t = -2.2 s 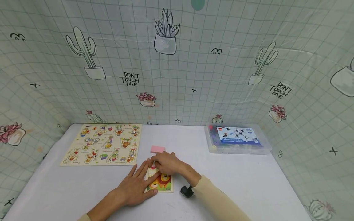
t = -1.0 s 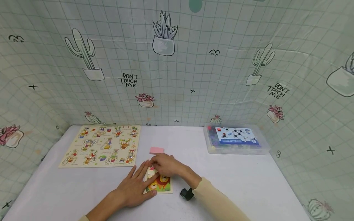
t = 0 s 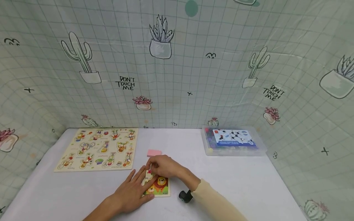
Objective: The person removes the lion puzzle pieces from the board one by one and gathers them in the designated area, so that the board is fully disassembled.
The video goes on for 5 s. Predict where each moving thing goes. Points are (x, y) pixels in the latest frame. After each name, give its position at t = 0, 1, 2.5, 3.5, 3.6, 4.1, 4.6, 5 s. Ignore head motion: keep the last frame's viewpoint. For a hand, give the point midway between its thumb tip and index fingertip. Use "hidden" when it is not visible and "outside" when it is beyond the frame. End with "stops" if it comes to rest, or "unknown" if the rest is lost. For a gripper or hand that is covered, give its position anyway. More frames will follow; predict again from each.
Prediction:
cream puzzle piece with pink mark: (150, 173) (149, 173) (175, 174) stops
right hand: (151, 170) (152, 170) (176, 169) stops

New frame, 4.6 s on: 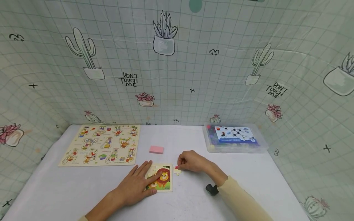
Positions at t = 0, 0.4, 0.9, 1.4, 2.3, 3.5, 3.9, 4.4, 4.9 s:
right hand: (180, 166) (180, 166) (180, 165) (175, 161) (161, 169) stops

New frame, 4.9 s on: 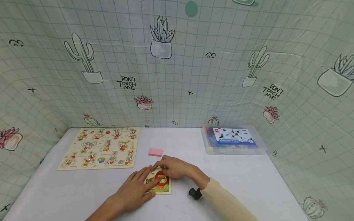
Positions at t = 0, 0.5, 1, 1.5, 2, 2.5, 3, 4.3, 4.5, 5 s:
cream puzzle piece with lion mane edge: (158, 171) (158, 170) (163, 167) (181, 168) (186, 172) stops
right hand: (159, 170) (157, 168) (164, 165) (182, 164) (188, 168) stops

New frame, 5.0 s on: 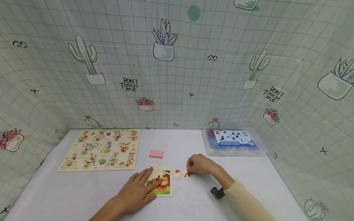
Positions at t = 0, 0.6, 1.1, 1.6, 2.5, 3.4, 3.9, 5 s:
right hand: (190, 170) (190, 169) (180, 166) (168, 172) (167, 174) (166, 178) (165, 175) (167, 169)

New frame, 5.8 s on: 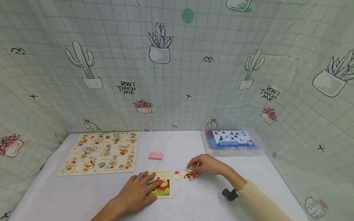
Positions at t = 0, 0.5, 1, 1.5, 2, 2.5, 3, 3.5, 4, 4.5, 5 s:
right hand: (191, 169) (195, 171) (195, 170) (195, 170) (195, 173) (195, 172) (194, 172) (192, 170) (170, 173) (156, 178) (153, 178)

